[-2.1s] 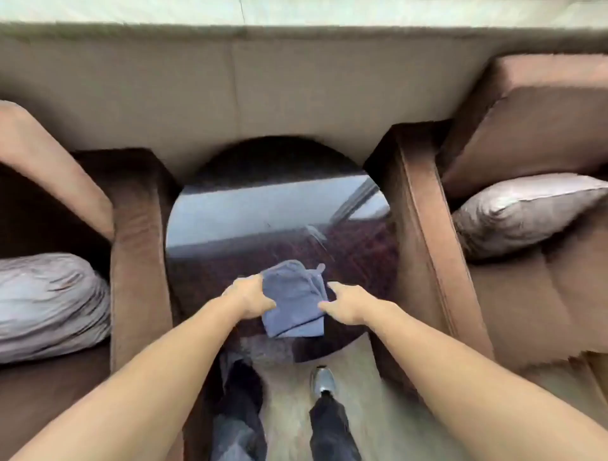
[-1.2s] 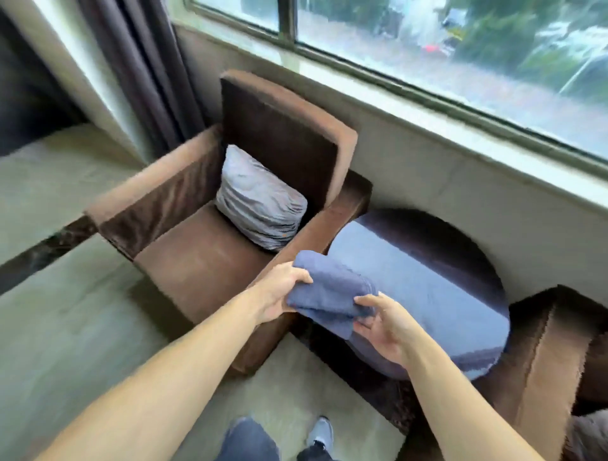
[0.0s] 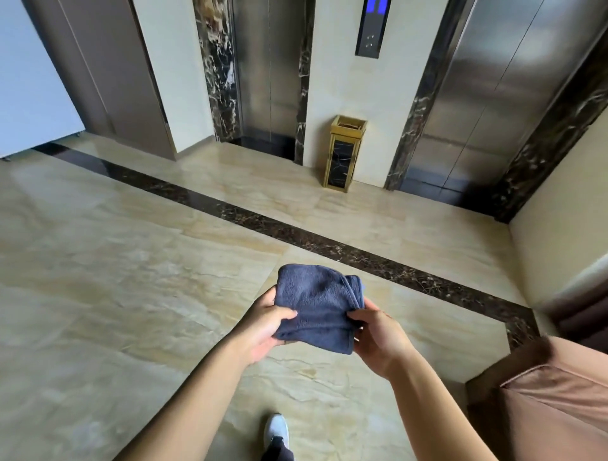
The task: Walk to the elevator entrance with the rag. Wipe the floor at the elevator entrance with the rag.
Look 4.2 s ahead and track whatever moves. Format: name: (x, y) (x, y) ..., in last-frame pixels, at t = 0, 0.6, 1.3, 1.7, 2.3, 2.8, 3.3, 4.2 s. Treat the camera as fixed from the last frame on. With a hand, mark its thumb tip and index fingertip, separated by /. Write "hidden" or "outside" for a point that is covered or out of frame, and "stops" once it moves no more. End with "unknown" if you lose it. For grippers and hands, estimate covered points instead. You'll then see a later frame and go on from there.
blue-gray cloth rag: (317, 307) (270, 182) (270, 120) (278, 101) (289, 95) (303, 138) (307, 169) (307, 169)
left hand: (296, 314)/(302, 293) (258, 185)/(260, 175) (262, 120)/(267, 116) (271, 100)/(274, 97) (284, 93)/(287, 93) (300, 137)/(303, 136) (302, 170)/(305, 168) (292, 170)/(290, 168)
right hand: (347, 319)/(335, 294) (288, 188)/(281, 175) (281, 124)/(277, 118) (286, 105)/(284, 101) (294, 97)/(294, 96) (307, 140)/(307, 140) (311, 171)/(312, 170) (300, 168)/(304, 166)

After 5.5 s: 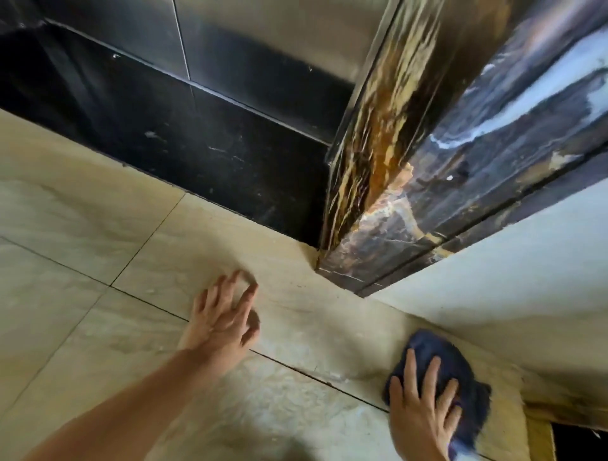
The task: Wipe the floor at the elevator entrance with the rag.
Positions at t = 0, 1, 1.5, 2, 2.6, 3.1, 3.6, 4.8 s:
blue-gray cloth rag: (439, 390) (286, 262) (277, 168) (280, 149) (260, 266) (274, 200) (297, 185) (235, 137)
left hand: (253, 330)/(247, 294) (194, 244)/(169, 230) (193, 242)/(169, 230) (193, 232)/(169, 226) (194, 237)/(168, 223) (86, 177)/(93, 168) (79, 148)/(73, 127) (27, 93)/(13, 91)
right hand: (390, 381)/(401, 356) (238, 269)/(251, 247) (238, 182)/(248, 160) (233, 150)/(254, 139) (222, 266)/(219, 261) (247, 187)/(255, 173) (266, 165)/(291, 157) (192, 98)/(220, 112)

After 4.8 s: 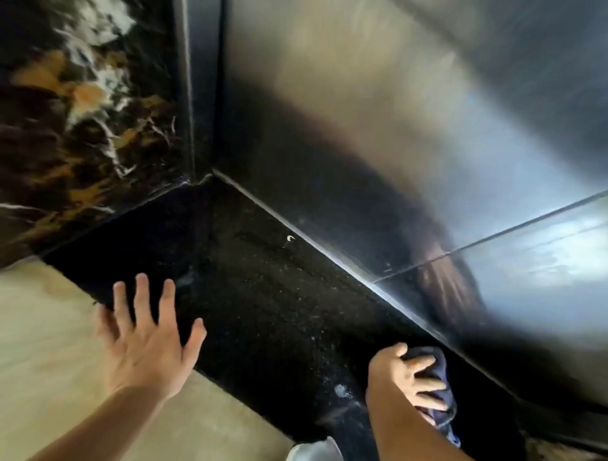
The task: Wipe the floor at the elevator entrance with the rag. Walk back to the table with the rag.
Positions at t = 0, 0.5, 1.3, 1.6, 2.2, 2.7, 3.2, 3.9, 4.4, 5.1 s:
blue-gray cloth rag: (427, 392) (234, 225) outside outside outside outside hidden outside outside hidden
left hand: (198, 321)/(165, 291) (177, 330)/(160, 276) outside outside unknown
right hand: (380, 325)/(397, 332) (202, 232)/(200, 203) outside outside outside outside unknown

